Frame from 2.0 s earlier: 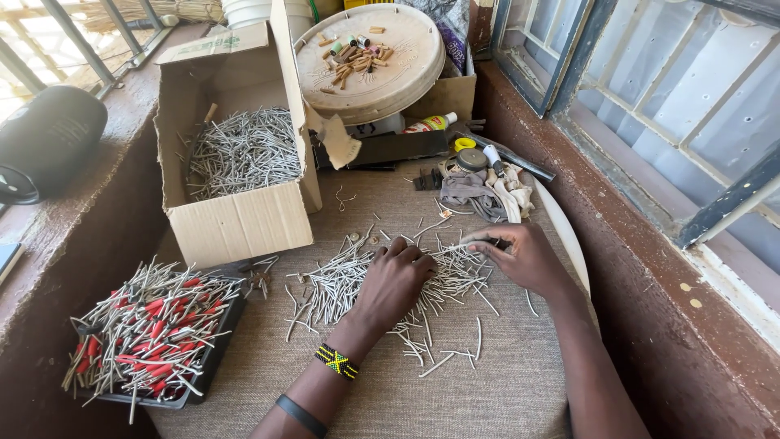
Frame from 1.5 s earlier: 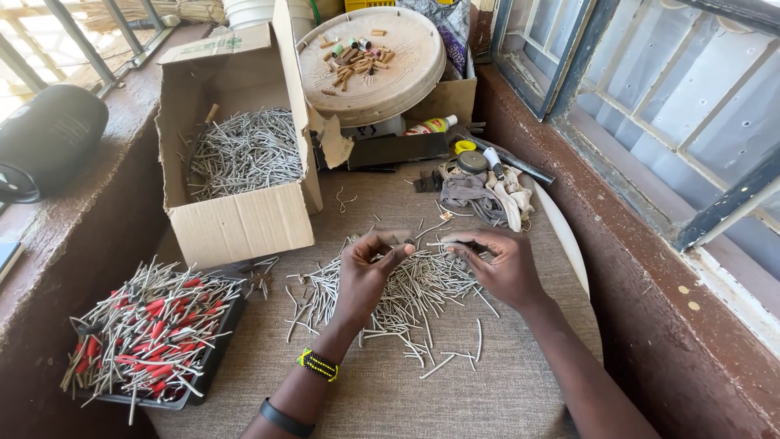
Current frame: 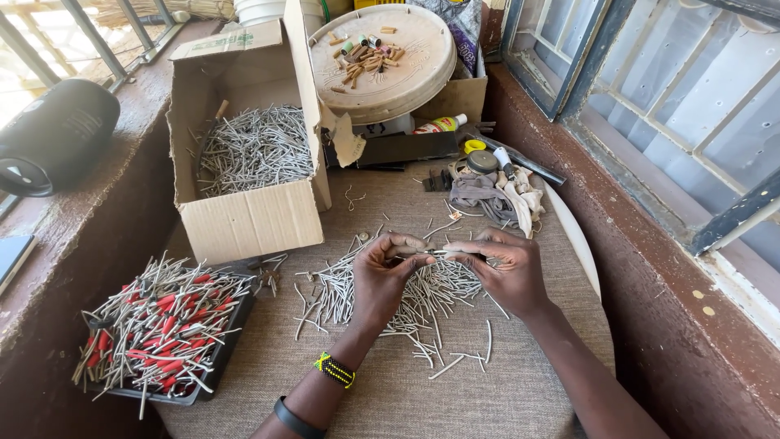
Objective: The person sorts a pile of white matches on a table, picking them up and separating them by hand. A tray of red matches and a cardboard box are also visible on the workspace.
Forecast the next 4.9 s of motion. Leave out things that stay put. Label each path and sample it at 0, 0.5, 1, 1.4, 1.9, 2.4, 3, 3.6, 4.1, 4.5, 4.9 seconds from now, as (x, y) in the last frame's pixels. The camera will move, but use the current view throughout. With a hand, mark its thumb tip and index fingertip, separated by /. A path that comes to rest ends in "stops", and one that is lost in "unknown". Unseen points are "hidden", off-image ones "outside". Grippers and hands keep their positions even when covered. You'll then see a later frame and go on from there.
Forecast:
pile of white matches: (402, 290) (402, 290) (402, 290) (402, 290) (402, 290) (397, 281) (389, 279) (395, 282) (396, 280) (396, 278) (401, 276)
white match: (436, 252) (433, 249) (342, 247) (130, 305) hidden hidden hidden hidden hidden hidden hidden
left hand: (439, 257)/(425, 245) (435, 255)/(419, 236) (342, 256)/(334, 250) (148, 287)/(133, 287) (236, 265)/(235, 265) (385, 283)/(390, 257) (373, 226)/(367, 229) (391, 289)/(395, 270) (358, 276)/(374, 256) (353, 252)/(372, 239) (394, 285)/(404, 271)
right hand: (459, 252)/(452, 246) (456, 258)/(450, 245) (451, 262)/(450, 247) (444, 265)/(443, 259) (443, 282)/(443, 257) (446, 270)/(435, 264) (466, 256)/(449, 243) (449, 268)/(446, 251) (448, 279)/(438, 266) (473, 246)/(459, 234) (449, 287)/(446, 252)

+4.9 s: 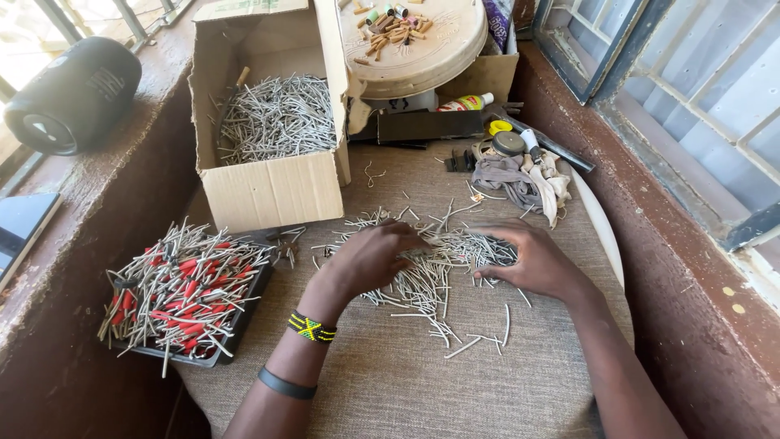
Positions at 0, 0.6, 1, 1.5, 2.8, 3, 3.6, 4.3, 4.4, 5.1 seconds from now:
white match: hidden hidden hidden hidden (454, 234) (454, 233) (458, 229) (460, 232) (440, 218) hidden
left hand: (414, 266)/(425, 253) (386, 232)/(415, 230) (375, 241)/(397, 240) (418, 254)/(419, 248) (450, 240)/(446, 227) (450, 239)/(448, 228) (446, 233)/(451, 227) (452, 236)/(454, 228) (432, 221)/(434, 215) (166, 256)/(168, 249)
right hand: (471, 272)/(470, 236) (495, 239)/(485, 228) (509, 235)/(486, 223) (482, 254)/(473, 240) (475, 239)/(471, 227) (483, 242)/(479, 228) (476, 239)/(472, 224) (466, 242)/(464, 216) (467, 241)/(472, 214) (473, 247)/(473, 242)

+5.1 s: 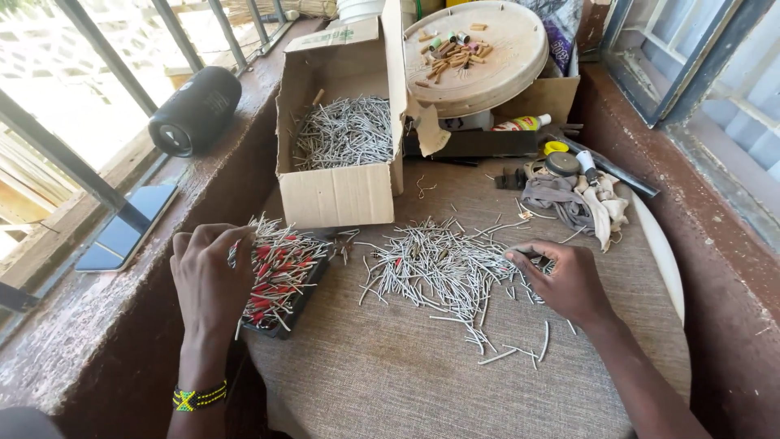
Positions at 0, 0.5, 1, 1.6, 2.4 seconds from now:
pile of white matches: (441, 268) (451, 263) (458, 257) (463, 266) (479, 263)
left hand: (248, 238)/(250, 232) (419, 317)/(410, 267) (467, 317)/(465, 263) (453, 277)/(458, 242) (423, 251)/(441, 238)
right hand: (516, 257)/(517, 254) (480, 304)/(471, 269) (507, 264)/(502, 245) (502, 390)/(496, 287) (485, 206)/(482, 186)

